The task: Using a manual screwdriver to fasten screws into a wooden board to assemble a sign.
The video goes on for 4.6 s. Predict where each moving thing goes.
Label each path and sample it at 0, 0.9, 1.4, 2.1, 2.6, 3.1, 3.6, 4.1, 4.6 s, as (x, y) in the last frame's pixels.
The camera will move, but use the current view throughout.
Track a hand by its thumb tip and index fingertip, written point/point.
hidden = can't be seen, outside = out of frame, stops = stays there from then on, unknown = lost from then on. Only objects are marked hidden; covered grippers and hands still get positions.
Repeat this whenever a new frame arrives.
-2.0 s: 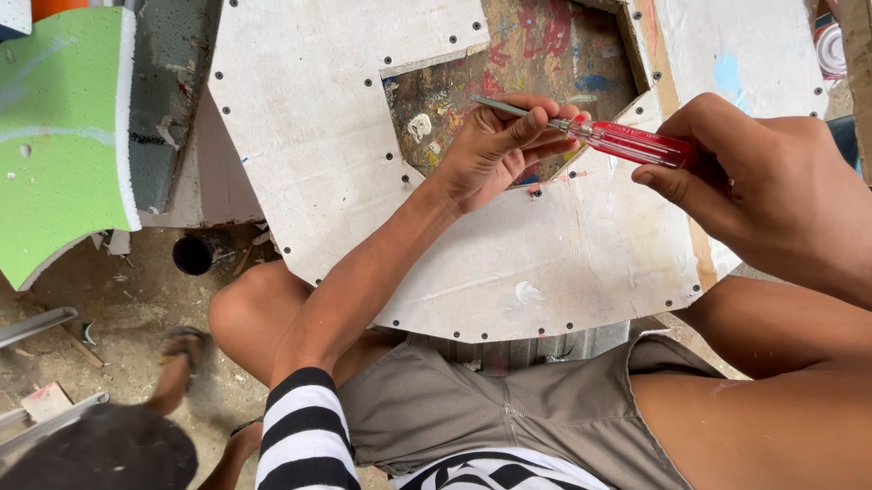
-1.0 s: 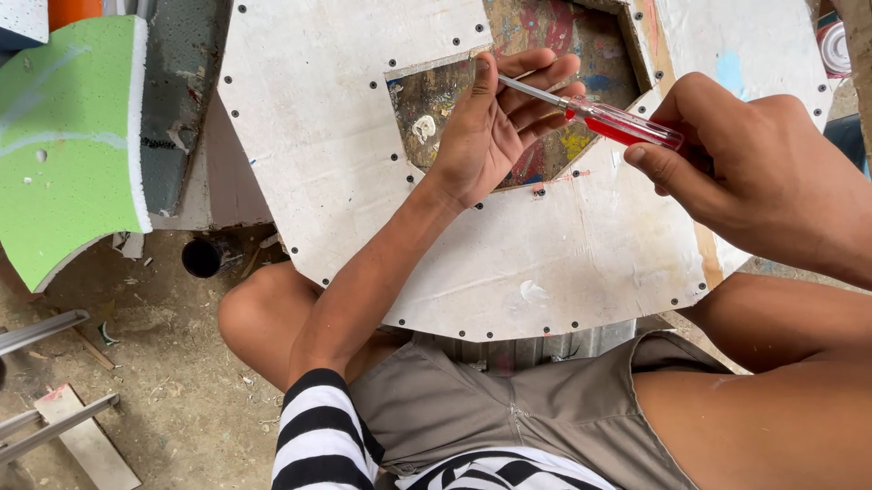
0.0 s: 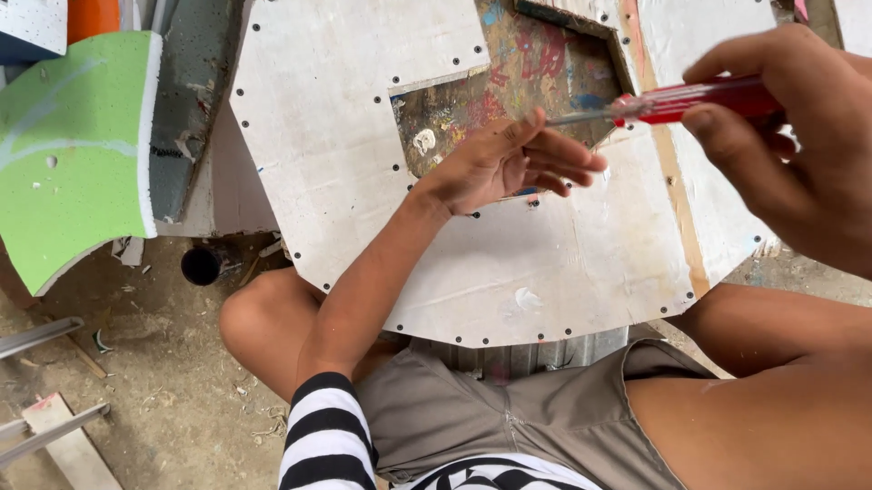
red-handled screwdriver: (661, 105) (591, 183) (591, 179) (593, 190) (603, 186) (589, 193) (596, 198) (594, 194) (600, 197)
left hand: (536, 116)/(584, 157) (556, 196)/(565, 197) (556, 192)/(561, 201) (567, 191)/(574, 195) (582, 205)/(596, 187) (575, 180)/(586, 208) (580, 213)/(593, 202) (571, 190)/(588, 223) (585, 192)/(609, 199)
right hand: (700, 110)/(701, 78) (617, 201)/(608, 177) (643, 183)/(618, 153) (631, 177)/(680, 184) (614, 177)/(663, 180) (628, 194)/(629, 172) (614, 196)/(695, 202) (606, 201)/(695, 197) (618, 184)/(706, 201)

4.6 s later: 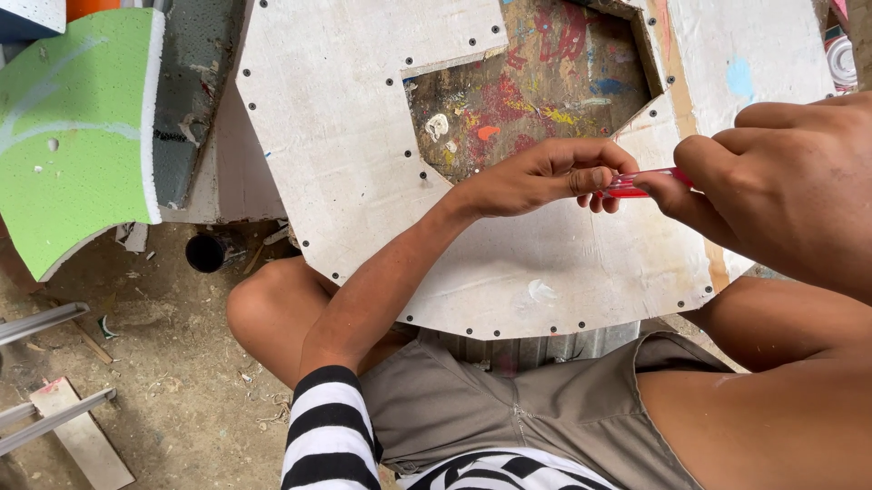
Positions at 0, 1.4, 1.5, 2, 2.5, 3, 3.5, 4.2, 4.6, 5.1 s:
red-handled screwdriver: (625, 185) (620, 180) (622, 182) (622, 179) (620, 186) (619, 162) (619, 166) (623, 176) (624, 183) (619, 189)
left hand: (611, 179)/(635, 187) (605, 180)/(626, 178) (609, 198)/(627, 184) (606, 174)/(612, 210) (611, 202)/(628, 194) (604, 161)/(639, 179) (601, 164)/(624, 185) (605, 169)/(625, 192) (605, 176)/(636, 182) (602, 199)/(635, 181)
right hand: (644, 171)/(738, 190) (639, 167)/(731, 183) (647, 161)/(739, 193) (642, 186)/(717, 176) (645, 173)/(717, 193) (651, 174)/(668, 151) (653, 177)/(663, 138) (664, 179)/(666, 158) (672, 190)/(665, 166) (686, 184)/(652, 190)

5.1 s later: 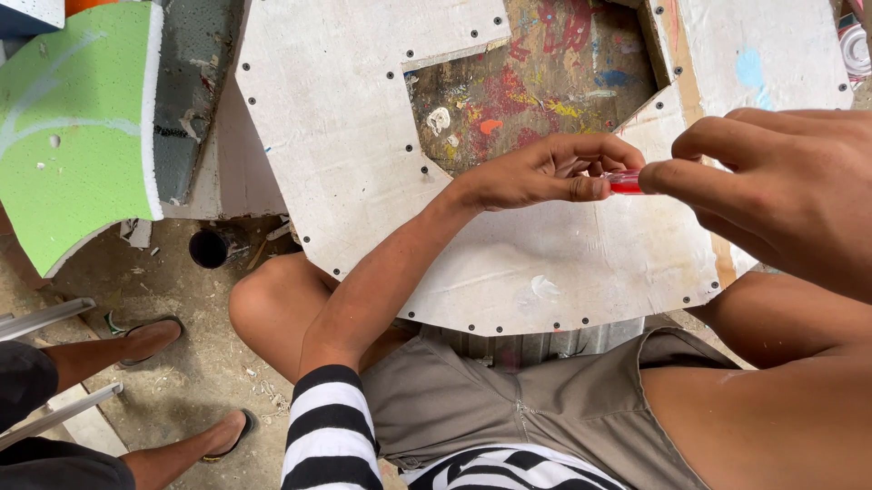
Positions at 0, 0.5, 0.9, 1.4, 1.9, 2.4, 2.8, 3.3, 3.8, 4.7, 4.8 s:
left hand: (607, 193)/(640, 174) (610, 164)/(626, 187) (611, 154)/(608, 189) (607, 204)/(622, 192) (611, 171)/(619, 213) (613, 188)/(633, 187) (609, 164)/(612, 204) (614, 155)/(626, 176) (609, 144)/(627, 161) (574, 84)/(555, 119) (578, 87)/(558, 122)
right hand: (693, 177)/(658, 184) (674, 177)/(668, 157) (623, 190)/(709, 187) (646, 159)/(735, 207) (650, 179)/(730, 171) (671, 155)/(729, 201) (656, 197)/(685, 170) (707, 156)/(682, 177) (734, 140)/(695, 189) (653, 198)/(695, 188) (647, 202)/(697, 189)

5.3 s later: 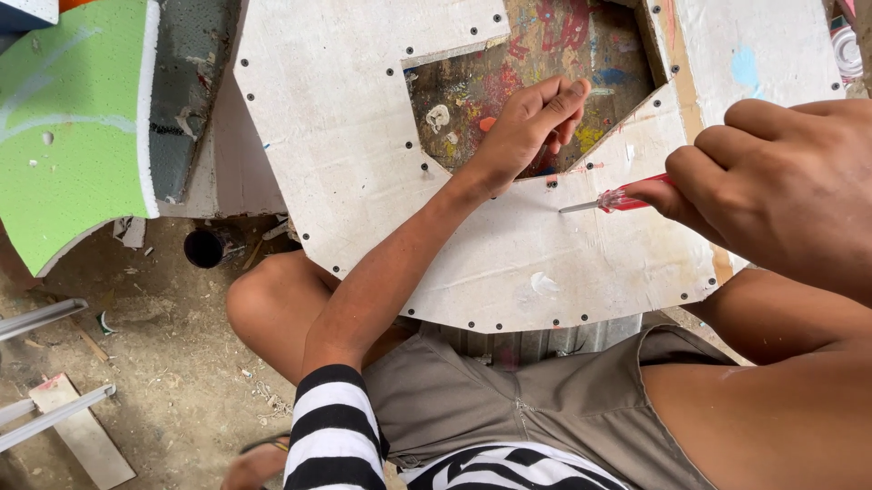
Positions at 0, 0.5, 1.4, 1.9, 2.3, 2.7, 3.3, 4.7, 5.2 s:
red-handled screwdriver: (624, 197) (623, 178) stops
left hand: (585, 91)/(572, 125) (611, 152)/(621, 163) (610, 163)/(624, 173) (609, 160)/(626, 171) (611, 169)/(626, 180) stops
right hand: (624, 196)/(731, 193) (634, 177)/(728, 178) (633, 182)/(708, 183) (647, 179)/(697, 177) (652, 177)/(698, 178) (653, 177)/(697, 175) (654, 177)/(705, 178) (648, 188)/(707, 184) (642, 185)/(695, 178)

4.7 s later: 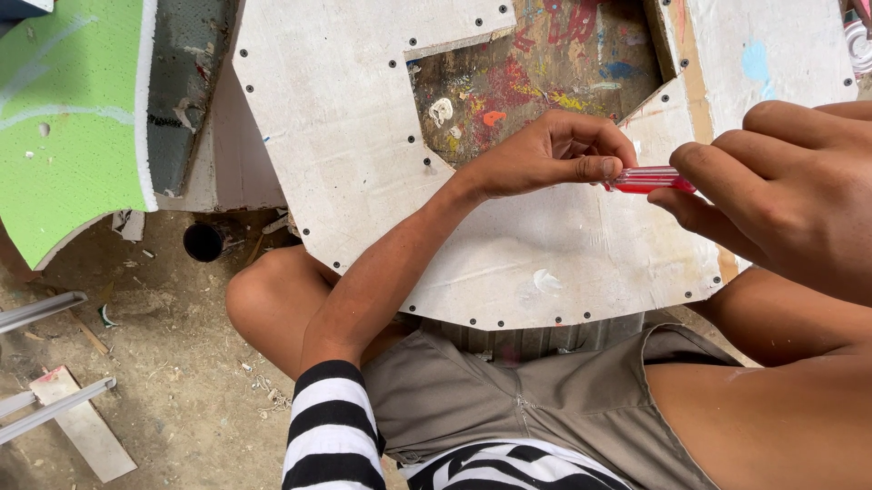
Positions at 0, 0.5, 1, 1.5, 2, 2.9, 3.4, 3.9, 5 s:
right hand: (655, 185)/(716, 181) (650, 183)/(704, 176) (651, 184)/(692, 172) (658, 183)/(682, 172) (659, 179)/(693, 177) (662, 188)/(667, 156) (673, 207)/(680, 158) (653, 175)/(711, 166) (674, 184)/(694, 166)

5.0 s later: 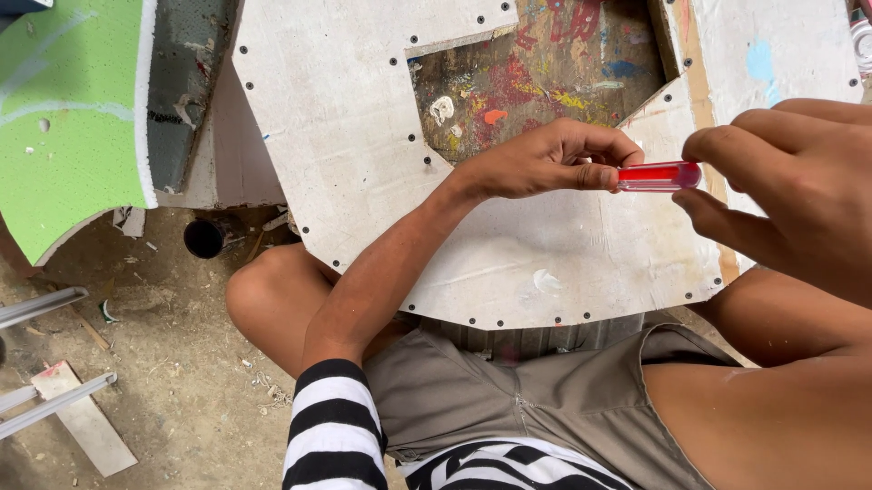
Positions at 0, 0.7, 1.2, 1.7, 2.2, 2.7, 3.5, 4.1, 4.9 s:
left hand: (617, 183)/(632, 187) (620, 163)/(615, 209) (623, 157)/(601, 209) (629, 168)/(614, 202) (632, 170)/(629, 203) (628, 184)/(632, 214) (627, 156)/(635, 185) (634, 141)/(610, 194) (622, 197)/(642, 201)
right hand: (674, 185)/(694, 167) (639, 192)/(714, 179) (645, 192)/(731, 201) (660, 166)/(756, 207) (633, 209)/(731, 215) (645, 213)/(685, 170) (666, 173)/(738, 176) (634, 180)/(714, 177) (654, 181)/(732, 204)

